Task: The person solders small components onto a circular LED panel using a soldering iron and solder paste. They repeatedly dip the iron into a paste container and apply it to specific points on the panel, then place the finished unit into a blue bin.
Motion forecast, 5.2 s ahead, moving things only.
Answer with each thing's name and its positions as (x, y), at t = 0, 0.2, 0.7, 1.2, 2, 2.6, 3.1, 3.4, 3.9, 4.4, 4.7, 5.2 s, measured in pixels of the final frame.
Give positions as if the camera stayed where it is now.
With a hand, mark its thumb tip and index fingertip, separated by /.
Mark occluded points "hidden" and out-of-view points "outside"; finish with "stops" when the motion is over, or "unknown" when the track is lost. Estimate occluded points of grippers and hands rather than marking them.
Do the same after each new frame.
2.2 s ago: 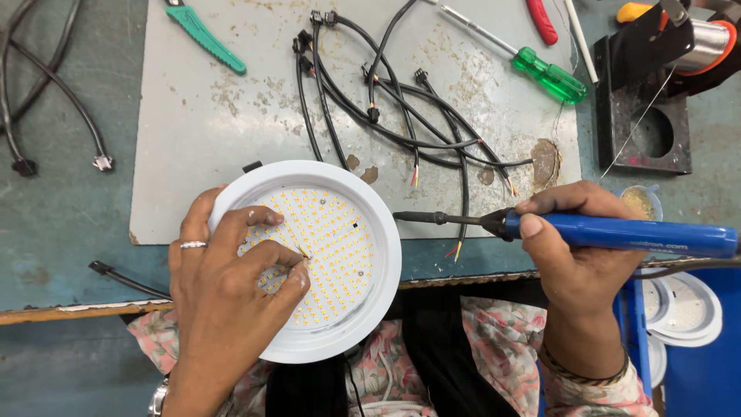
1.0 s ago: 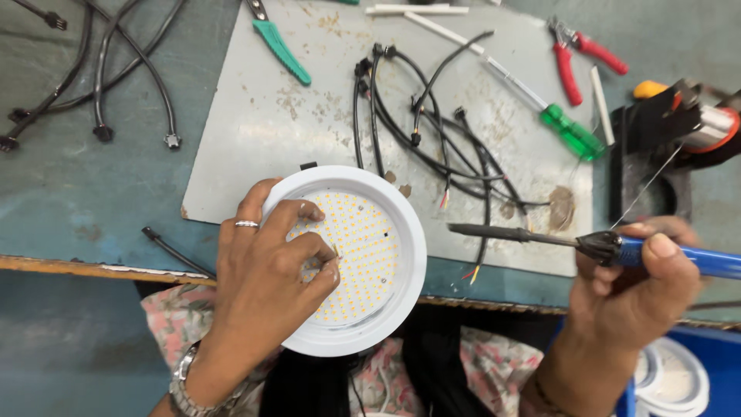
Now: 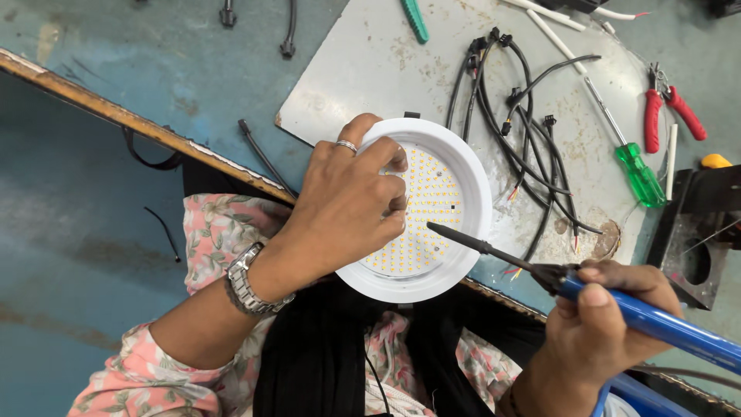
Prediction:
blue soldering iron: (585, 291) (566, 281) (554, 275) (544, 285) (537, 281) (549, 285) (535, 282) (532, 278) (555, 280) (506, 256) (495, 244) (491, 221)
left hand: (395, 216)/(388, 213) (396, 216)/(388, 210) (393, 215)/(385, 211) (389, 218)/(383, 213) (388, 220)/(381, 214) (389, 222)/(383, 218) (388, 222)/(381, 218) (386, 220)/(380, 217) (386, 222)/(379, 217) (371, 223)/(386, 218) (366, 243)/(388, 220) (384, 272)/(389, 218)
right hand: (600, 290)/(598, 291) (572, 277)/(580, 273) (544, 261)/(557, 260) (530, 271)/(547, 273) (510, 263)/(546, 273) (545, 279)/(557, 282) (517, 266)/(529, 265) (508, 258)/(522, 266) (568, 279)/(573, 281) (474, 287)/(500, 277) (422, 273)/(472, 271) (438, 264)/(477, 244)

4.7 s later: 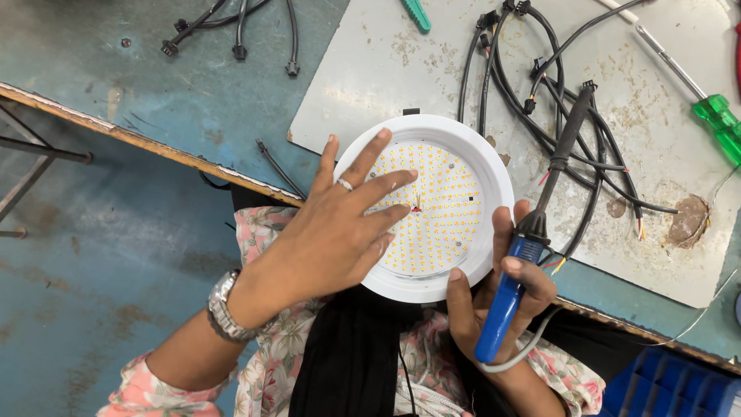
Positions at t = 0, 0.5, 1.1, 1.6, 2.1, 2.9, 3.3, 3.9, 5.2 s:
round white LED panel: (421, 208) (415, 205) (428, 213) (428, 218) (430, 219) (428, 216) (426, 218) (437, 220) (402, 210)
blue soldering iron: (533, 232) (525, 206) (535, 170) (537, 162) (524, 161) (521, 162) (513, 162) (529, 161) outside
left hand: (386, 242)/(406, 215) (405, 271)/(407, 213) (412, 232)/(424, 194) (407, 236)/(415, 228) (414, 238)/(428, 232) (413, 246)/(424, 209) (407, 232)/(416, 227) (433, 225)/(428, 210) (395, 223)/(400, 210)
right hand: (454, 270)/(503, 264) (471, 259)/(506, 234) (496, 239)/(520, 198) (500, 227)/(522, 188) (497, 227)/(510, 186) (499, 227)/(506, 191) (493, 228)/(502, 186) (512, 223)/(516, 188) (665, 317)/outside

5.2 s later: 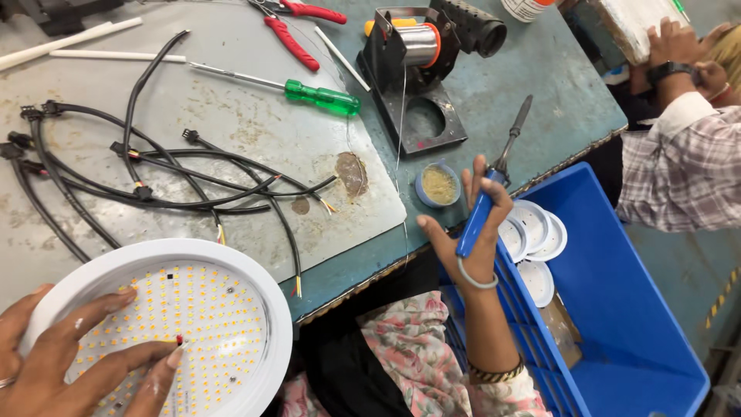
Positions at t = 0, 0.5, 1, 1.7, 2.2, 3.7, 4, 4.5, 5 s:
round white LED panel: (160, 342) (205, 323) (182, 319) (185, 322) (182, 323) (199, 317) (209, 311) (210, 308) (194, 314)
blue soldering iron: (494, 180) (448, 189) (288, 239) (312, 234) (312, 249) (420, 229) (510, 210) (504, 196) (434, 238)
small blue cup of solder paste: (438, 185) (374, 247) (242, 302) (268, 286) (272, 282) (371, 225) (466, 158) (463, 144) (463, 144)
left hand: (166, 359)/(157, 345) (191, 345)/(185, 333) (179, 340)/(166, 331) (164, 342)/(161, 330) (162, 341)/(160, 328) (190, 335)/(185, 329) (200, 335)/(191, 331) (204, 331)/(190, 328) (188, 333)/(172, 329)
right hand: (421, 218)/(479, 184) (371, 284)/(445, 222) (256, 343)/(265, 308) (273, 331)/(286, 287) (269, 326)/(281, 311) (335, 269)/(395, 254) (433, 194)/(495, 162) (454, 184)/(493, 156) (459, 233)/(452, 206)

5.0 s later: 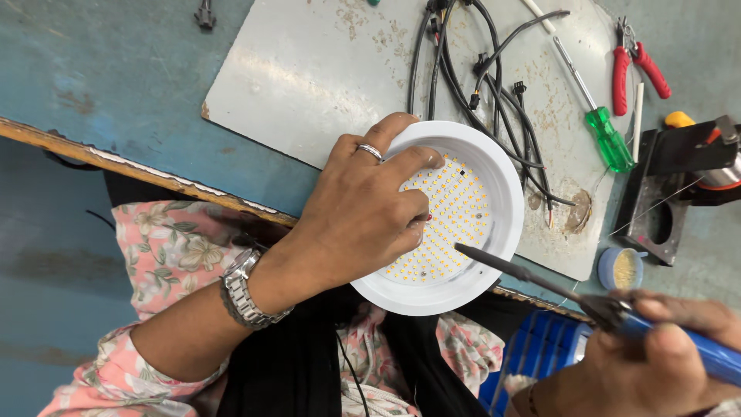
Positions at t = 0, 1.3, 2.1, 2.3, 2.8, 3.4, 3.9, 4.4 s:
round white LED panel: (433, 218) (431, 217) (431, 219) (437, 218) (455, 230) (432, 241) (444, 262) (435, 251)
blue soldering iron: (625, 321) (592, 278) (631, 291) (676, 277) (571, 285) (588, 242) (598, 225) (555, 257)
left hand: (418, 225)/(410, 213) (413, 220)/(405, 210) (416, 224)/(408, 214) (419, 226)/(414, 212) (428, 237)/(426, 221) (412, 227)/(437, 202) (430, 247)/(485, 190) (424, 242)/(456, 176)
right hand: (666, 338)/(664, 313) (621, 273)/(622, 273) (700, 321)/(681, 293) (695, 324)/(686, 286) (483, 301)/(542, 312) (494, 272)/(577, 259) (516, 267)/(587, 259) (481, 289)/(542, 281)

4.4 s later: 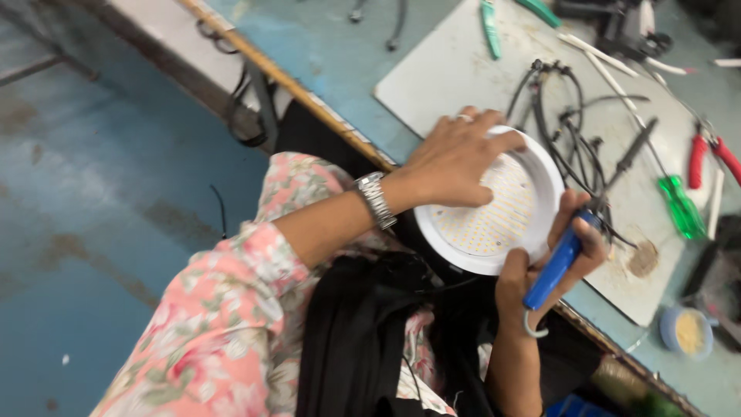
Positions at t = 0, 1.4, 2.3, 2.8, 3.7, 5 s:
round white LED panel: (489, 202) (477, 183) (420, 173) (453, 180) (486, 155) (485, 159)
blue soldering iron: (588, 218) (558, 170) (714, 335) outside (578, 171) (573, 177)
small blue cup of solder paste: (687, 331) (687, 331) (687, 331) (646, 288) (512, 179) (506, 176)
left hand: (482, 195)/(518, 145) (461, 188)/(464, 178) (408, 169)/(412, 164) (441, 174)/(442, 168) (472, 155)/(468, 151) (475, 160)/(473, 154)
right hand: (520, 251)/(574, 228) (518, 216)/(552, 177) (608, 300)/(704, 321) (600, 284)/(720, 308) (486, 199)/(547, 174) (477, 198)/(538, 180)

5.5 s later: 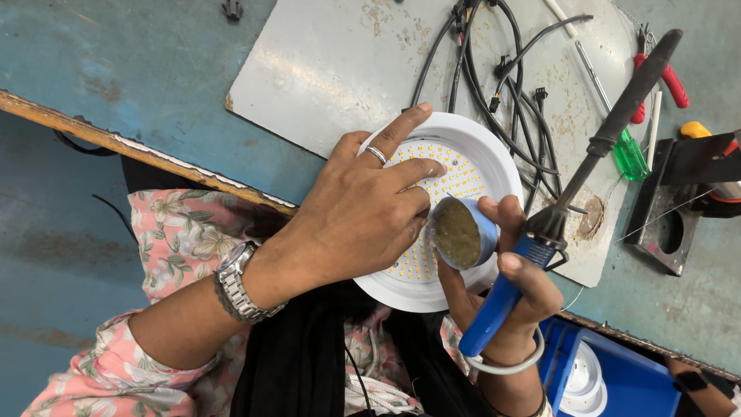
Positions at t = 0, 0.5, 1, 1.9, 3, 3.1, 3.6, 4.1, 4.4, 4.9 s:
round white LED panel: (432, 212) (432, 213) (430, 216) (434, 221) (386, 222) (386, 221) (391, 222) (423, 218) (431, 217) (430, 215)
blue soldering iron: (544, 237) (551, 242) (563, 248) (672, 314) (672, 338) (671, 338) (699, 310) (682, 338) (616, 304) (578, 280)
small blue cup of solder paste: (462, 232) (464, 237) (472, 242) (621, 271) (620, 267) (620, 267) (620, 267) (620, 267) (620, 267) hidden
left hand: (420, 217)/(411, 208) (417, 219)/(410, 210) (416, 222)/(407, 215) (417, 227)/(407, 226) (379, 225)/(377, 215) (379, 225)/(376, 214) (384, 228)/(383, 218) (401, 227)/(398, 219) (414, 224)/(404, 221) (413, 220)/(402, 218)
right hand: (432, 250)/(504, 263) (433, 257)/(511, 268) (447, 266)/(529, 271) (607, 277)/(687, 308) (691, 331)/(682, 329) (690, 329)/(680, 327) (710, 297)/(695, 296) (687, 334)/(683, 343) (640, 316)/(646, 313) (592, 266)/(582, 268)

